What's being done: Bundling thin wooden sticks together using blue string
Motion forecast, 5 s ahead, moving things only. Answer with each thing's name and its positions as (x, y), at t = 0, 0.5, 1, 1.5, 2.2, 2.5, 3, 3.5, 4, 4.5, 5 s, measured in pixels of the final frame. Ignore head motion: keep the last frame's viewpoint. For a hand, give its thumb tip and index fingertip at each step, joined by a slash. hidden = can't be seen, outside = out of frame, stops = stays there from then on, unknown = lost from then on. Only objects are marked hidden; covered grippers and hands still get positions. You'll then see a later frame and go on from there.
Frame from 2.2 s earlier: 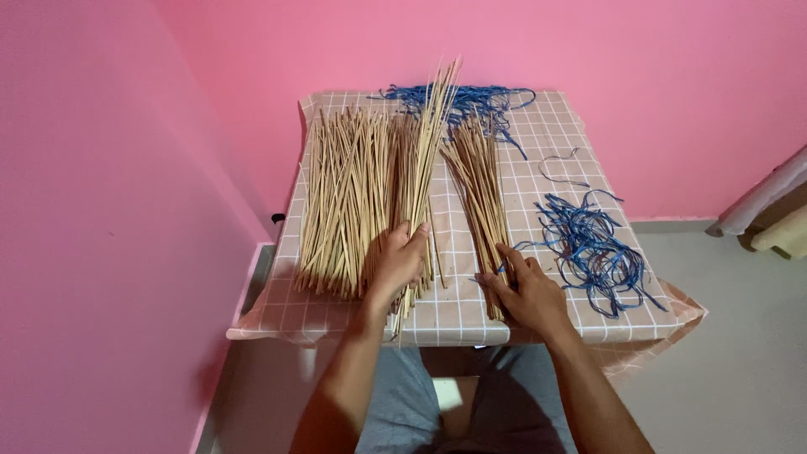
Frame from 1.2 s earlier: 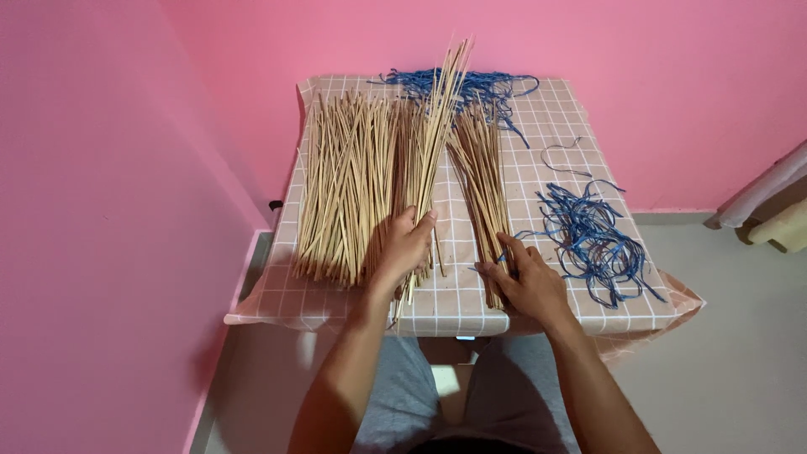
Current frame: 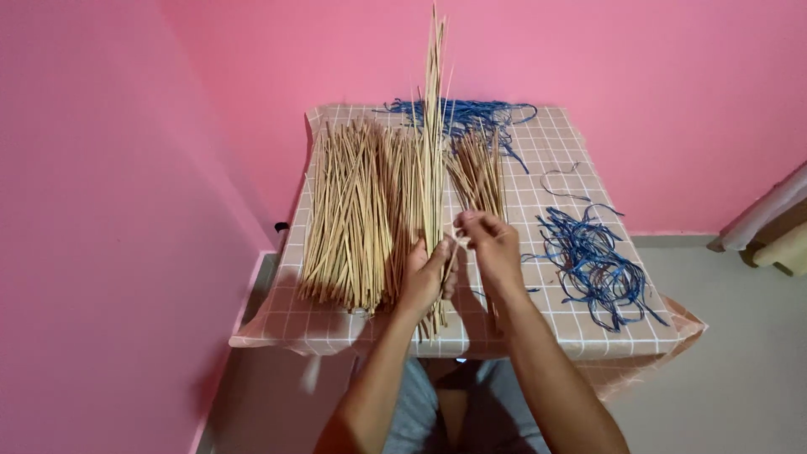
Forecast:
bundle of thin wooden sticks: (431, 177) (434, 187) (428, 196) (412, 197) (425, 199) (408, 203) (426, 194) (415, 206) (419, 201) (410, 208) (415, 212)
left hand: (446, 240)/(452, 243) (444, 250)/(422, 233) (440, 245)/(432, 237) (431, 243)/(427, 237) (436, 251)/(420, 239) (424, 247)/(434, 249) (446, 252)/(417, 239) (427, 247)/(437, 257) (431, 252)/(439, 252) (425, 251)/(401, 240) (423, 244)/(408, 238)
right hand: (467, 216)/(458, 216) (449, 230)/(445, 230) (457, 229)/(450, 237) (503, 215)/(494, 222) (455, 226)/(445, 231) (491, 214)/(477, 226) (465, 231)/(453, 232) (490, 215)/(475, 225) (452, 233)/(444, 234) (470, 218)/(456, 221) (456, 223)/(453, 226)

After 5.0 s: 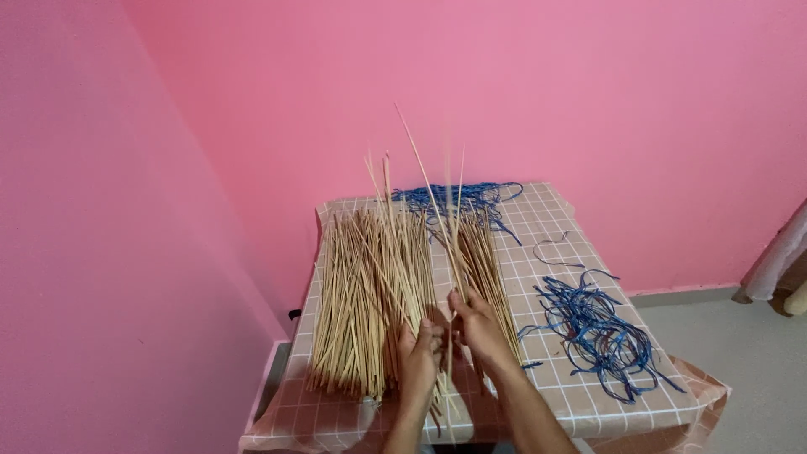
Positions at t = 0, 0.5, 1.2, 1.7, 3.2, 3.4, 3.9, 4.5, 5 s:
bundle of thin wooden sticks: (414, 288) (423, 283) (425, 284) (439, 281) (478, 268) (470, 274) (459, 275) (464, 274) (471, 269)
left hand: (424, 318)/(411, 313) (436, 330)/(406, 318) (430, 328)/(412, 318) (442, 331)/(415, 314) (428, 321)/(429, 320) (432, 326)/(411, 316) (428, 321)/(435, 323) (436, 329)/(409, 313) (428, 319)/(429, 319)

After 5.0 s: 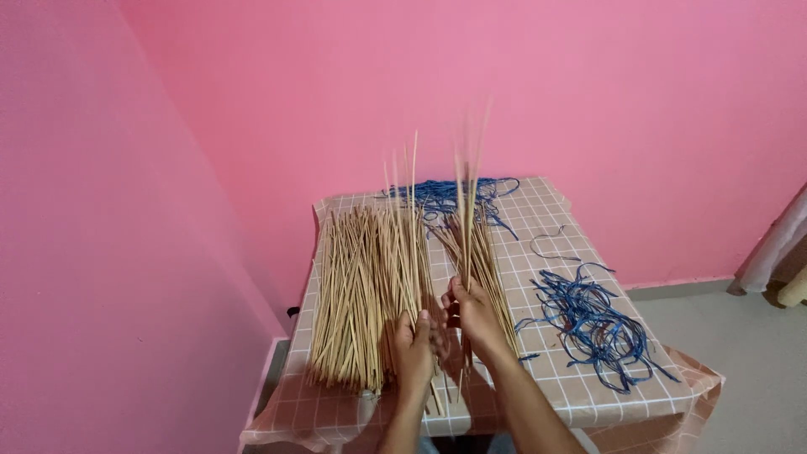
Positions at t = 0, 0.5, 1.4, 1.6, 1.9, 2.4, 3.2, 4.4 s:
bundle of thin wooden sticks: (467, 262) (447, 259) (483, 246) (463, 258) (453, 254) (475, 248) (482, 242) (492, 239)
left hand: (425, 312)/(426, 313) (439, 321)/(414, 302) (425, 313)/(430, 317) (431, 321)/(426, 314) (430, 319)/(438, 310) (434, 320)/(443, 323) (435, 315)/(446, 321) (445, 323)/(456, 325)
right hand: (454, 280)/(446, 292) (434, 298)/(428, 300) (468, 276)/(460, 288) (452, 283)/(445, 297) (443, 298)/(437, 303) (457, 285)/(450, 297) (465, 279)/(458, 295) (472, 278)/(461, 295)

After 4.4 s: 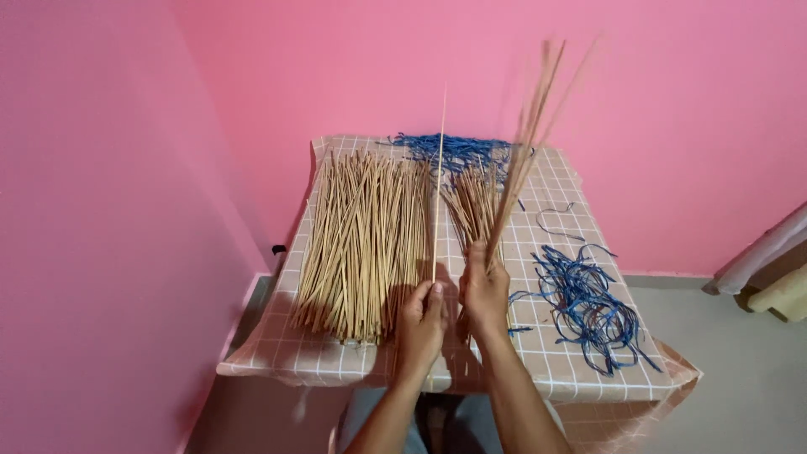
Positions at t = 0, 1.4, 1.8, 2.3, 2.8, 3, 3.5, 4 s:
bundle of thin wooden sticks: (506, 208) (487, 199) (507, 209) (504, 213) (536, 182) (510, 190) (516, 182) (520, 179)
left hand: (441, 287)/(451, 291) (448, 224)/(446, 234) (416, 310)/(411, 311) (400, 315)/(400, 334) (413, 288)/(399, 294) (409, 287)/(408, 294) (413, 289)/(409, 299) (391, 272)/(384, 258)
right hand: (478, 246)/(463, 261) (455, 273)/(451, 296) (468, 266)/(472, 306) (461, 268)/(452, 294) (475, 260)/(466, 282) (455, 274)/(456, 305) (457, 278)/(452, 308) (468, 266)/(462, 302)

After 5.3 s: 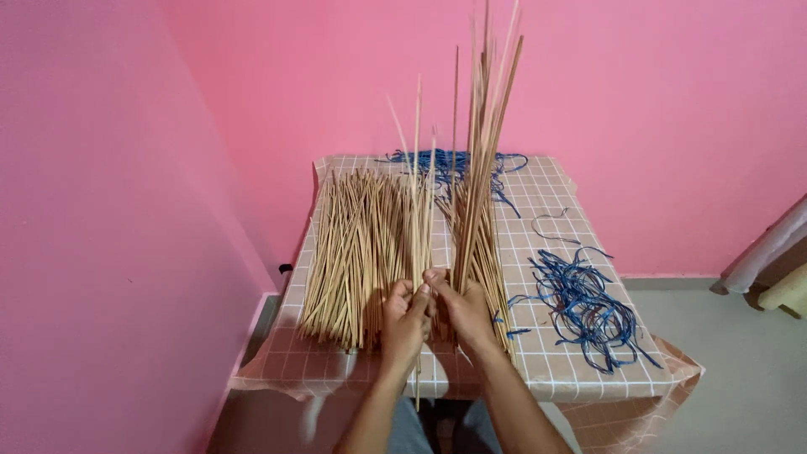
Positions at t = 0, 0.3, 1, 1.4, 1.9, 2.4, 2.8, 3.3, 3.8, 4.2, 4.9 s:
bundle of thin wooden sticks: (478, 189) (482, 176) (470, 183) (497, 166) (486, 179) (477, 192) (473, 202) (355, 204) (320, 306) stops
piece of blue string: (532, 226) (532, 226) (532, 226) (532, 226) (532, 226) (532, 226) (532, 226) (532, 226) (532, 226) (532, 226) (542, 205)
left hand: (424, 288)/(428, 295) (417, 289)/(428, 297) (427, 293)/(430, 297) (395, 280)/(392, 288) (444, 269)/(422, 244) (495, 248)/(487, 240) (499, 267)/(488, 276) (424, 237)/(434, 246) (438, 315)/(445, 292) (448, 310)/(421, 325) (448, 309)/(442, 256)
right hand: (434, 273)/(426, 277) (446, 266)/(438, 276) (438, 271)/(429, 273) (463, 243)/(453, 254) (453, 273)/(448, 285) (443, 296)/(440, 304) (444, 304)/(441, 307) (445, 314)/(437, 309) (467, 329)/(477, 326) (520, 301)/(488, 277) (542, 216)/(544, 220)

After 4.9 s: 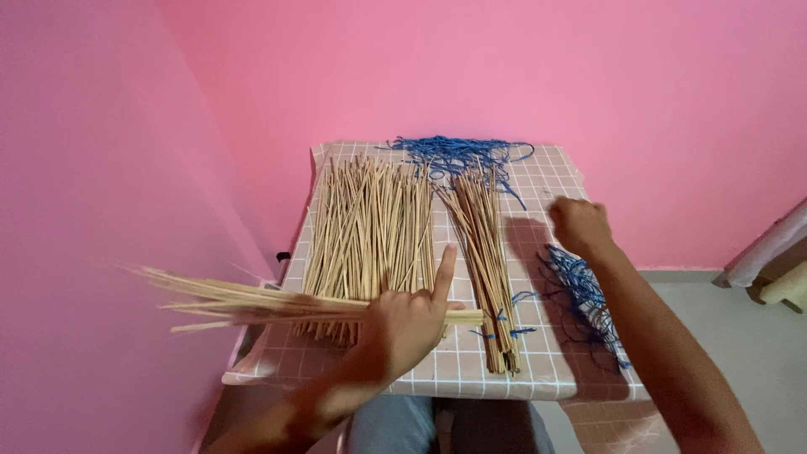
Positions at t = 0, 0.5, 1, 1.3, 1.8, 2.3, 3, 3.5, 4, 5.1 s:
bundle of thin wooden sticks: (315, 309) (322, 305) (325, 310) (322, 312) (328, 308) (298, 321) (298, 301) (425, 267) (434, 284) (423, 292)
piece of blue string: (550, 199) (468, 294) (461, 295) (455, 297) (437, 339) (446, 307) (445, 302) (512, 316) (499, 333) (479, 340)
left hand: (452, 309)/(446, 252) (442, 293)/(440, 270) (427, 300)/(437, 286) (417, 309)/(426, 294) (424, 305)/(430, 304) (435, 330)/(422, 340) (420, 311)/(418, 313) (502, 317)/(510, 308) (492, 325)/(505, 307) (490, 318)/(499, 321)
right hand: (548, 210)/(550, 214) (486, 296)/(484, 299) (493, 296)/(491, 290) (495, 294)/(486, 296) (441, 408)/(445, 412) (464, 316)/(461, 324) (449, 326)/(450, 322) (539, 332)/(528, 323) (521, 335)/(512, 326) (497, 357)/(494, 348)

